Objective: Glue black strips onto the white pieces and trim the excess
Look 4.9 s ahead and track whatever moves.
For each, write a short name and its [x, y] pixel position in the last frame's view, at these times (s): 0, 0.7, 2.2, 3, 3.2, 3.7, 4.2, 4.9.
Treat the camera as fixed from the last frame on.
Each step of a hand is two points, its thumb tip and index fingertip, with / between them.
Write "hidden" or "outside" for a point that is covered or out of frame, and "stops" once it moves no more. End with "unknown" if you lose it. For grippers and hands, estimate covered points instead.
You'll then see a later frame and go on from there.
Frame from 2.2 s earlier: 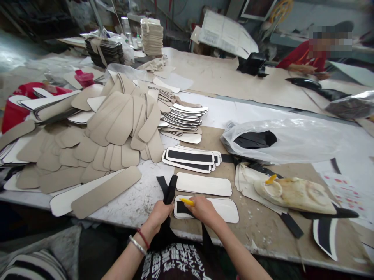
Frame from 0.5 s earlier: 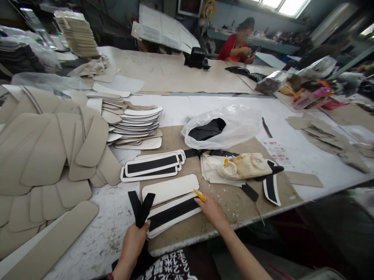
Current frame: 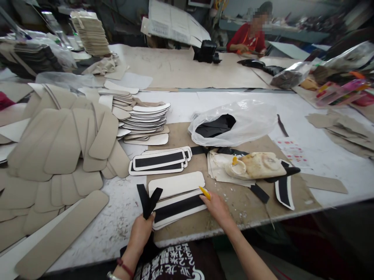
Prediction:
yellow glue brush: [205, 193] [204, 193] [231, 210] [234, 208] [237, 202] [217, 188] [208, 168] [200, 155]
bundle of black strips: [148, 206] [142, 207] [125, 222] [115, 247] [125, 259] [125, 265] [129, 211] [140, 191]
white rounded piece: [179, 208] [179, 208] [182, 216] [185, 227] [189, 229] [181, 216] [172, 173] [171, 168]
black strip: [179, 208] [179, 208] [183, 216] [185, 226] [189, 228] [181, 216] [172, 173] [171, 168]
left hand: [153, 213]/[153, 220] [154, 212]/[149, 208] [140, 226]/[143, 218] [139, 242]/[139, 228] [146, 252]/[153, 236] [148, 252]/[149, 266] [140, 219]/[136, 225] [147, 197]/[146, 197]
right hand: [202, 196]/[205, 199] [202, 197]/[205, 198] [211, 209]/[216, 211] [219, 213]/[224, 217] [224, 209]/[227, 215] [206, 194]/[211, 197] [203, 170]/[203, 175] [195, 160]/[197, 163]

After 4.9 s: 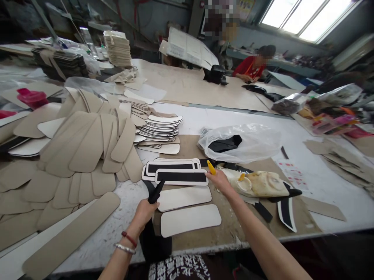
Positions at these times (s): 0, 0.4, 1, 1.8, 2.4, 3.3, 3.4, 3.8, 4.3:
yellow glue brush: [212, 169] [187, 192] [191, 196] [216, 203] [208, 196] [209, 194] stops
bundle of black strips: [153, 197] [148, 205] [156, 215] [149, 200] stops
black strip: hidden hidden [170, 209] [185, 203] [184, 198] stops
left hand: [160, 204]/[158, 204] [156, 211]/[157, 217] [165, 220]/[170, 230] [160, 205]/[154, 213] [161, 202]/[156, 203] [161, 201]/[157, 205] stops
right hand: [207, 173]/[208, 176] [178, 197]/[178, 200] [180, 195]/[182, 203] [211, 202]/[210, 202] [207, 195]/[208, 199] stops

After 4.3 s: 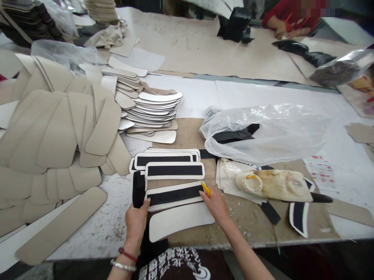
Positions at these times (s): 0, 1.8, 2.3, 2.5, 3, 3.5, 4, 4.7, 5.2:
yellow glue brush: [206, 190] hidden hidden hidden [214, 167] [224, 177] [175, 202] [212, 204] [199, 218]
bundle of black strips: [138, 194] hidden hidden hidden [127, 166] [130, 184] [133, 201] stops
white rounded piece: [175, 195] hidden hidden hidden [172, 176] [176, 166] stops
black strip: [175, 195] hidden hidden hidden [172, 176] [176, 166] stops

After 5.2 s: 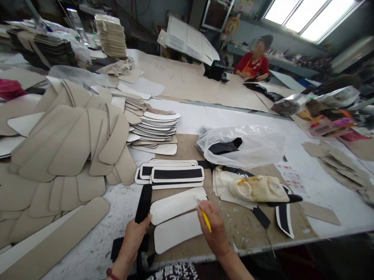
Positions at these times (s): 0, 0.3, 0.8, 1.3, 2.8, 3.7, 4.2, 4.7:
yellow glue brush: [205, 218] [180, 218] [193, 211] [167, 221] [211, 207] [204, 206] [212, 207] [212, 200]
bundle of black strips: [143, 208] [142, 209] [142, 210] [89, 233] [131, 218] [150, 235] [137, 231] [146, 204]
black strip: hidden hidden hidden hidden [180, 218] [174, 232] [176, 222] [181, 208]
left hand: [153, 213]/[148, 225] [152, 215]/[149, 226] [149, 216]/[148, 227] [103, 231]/[115, 228] [145, 225]/[141, 235] [164, 252]/[160, 252] [154, 243]/[143, 257] [158, 212]/[153, 217]
right hand: [199, 210]/[195, 205] [176, 213]/[173, 213] [186, 207]/[186, 207] [158, 223]/[158, 230] [198, 209]/[204, 214] [187, 208]/[192, 216] [196, 207]/[200, 215] [205, 200]/[205, 203]

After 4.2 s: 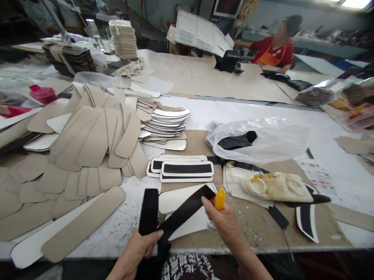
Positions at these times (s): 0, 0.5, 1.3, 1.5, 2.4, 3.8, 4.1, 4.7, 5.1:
yellow glue brush: [220, 200] [221, 195] [213, 190] stops
bundle of black strips: [148, 218] [156, 195] [160, 193] [160, 192] [157, 190] [157, 193] [157, 193] [155, 194] [153, 197]
black strip: [184, 212] [189, 200] [188, 197] stops
left hand: [163, 229]/[154, 240] [167, 202]/[163, 207] [166, 197]/[162, 202] [165, 197]/[162, 204] [163, 199]/[161, 205] [164, 198]/[159, 199] [163, 199]/[159, 199] [163, 198]/[159, 198] [164, 201]/[159, 202]
right hand: [203, 199]/[208, 207] [214, 195]/[214, 198] [209, 193]/[212, 196] [210, 192]/[212, 196] [209, 193]/[211, 198] [209, 193]/[211, 197] [209, 193]/[212, 197] [208, 193]/[211, 197] [210, 194]/[214, 199]

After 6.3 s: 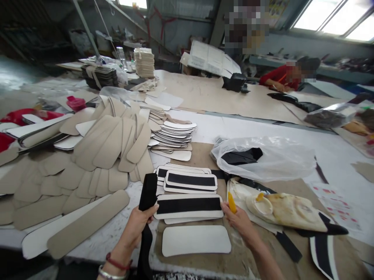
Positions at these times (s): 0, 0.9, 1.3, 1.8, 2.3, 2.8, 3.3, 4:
yellow glue brush: [232, 204] [223, 219] [224, 219] [217, 224] [225, 221] [226, 220] [233, 219] hidden
bundle of black strips: [147, 198] [135, 202] [129, 204] [141, 205] [147, 203] [150, 201] [149, 202] [146, 200]
white rounded piece: [189, 206] [181, 216] [179, 216] [174, 213] [181, 212] [184, 213] [185, 213] [183, 207]
black strip: [189, 206] [181, 216] [179, 216] [174, 213] [181, 212] [184, 213] [185, 213] [183, 207]
left hand: [160, 206]/[154, 211] [149, 206]/[148, 208] [144, 206]/[146, 213] [161, 208]/[156, 217] [169, 208]/[163, 214] [174, 208]/[169, 217] [174, 209]/[169, 219] [175, 207]/[170, 210]
right hand: [222, 204]/[222, 211] [209, 219]/[218, 229] [209, 218]/[218, 230] [204, 226]/[209, 237] [212, 224]/[216, 231] [215, 223]/[220, 229] [219, 218]/[224, 227] unknown

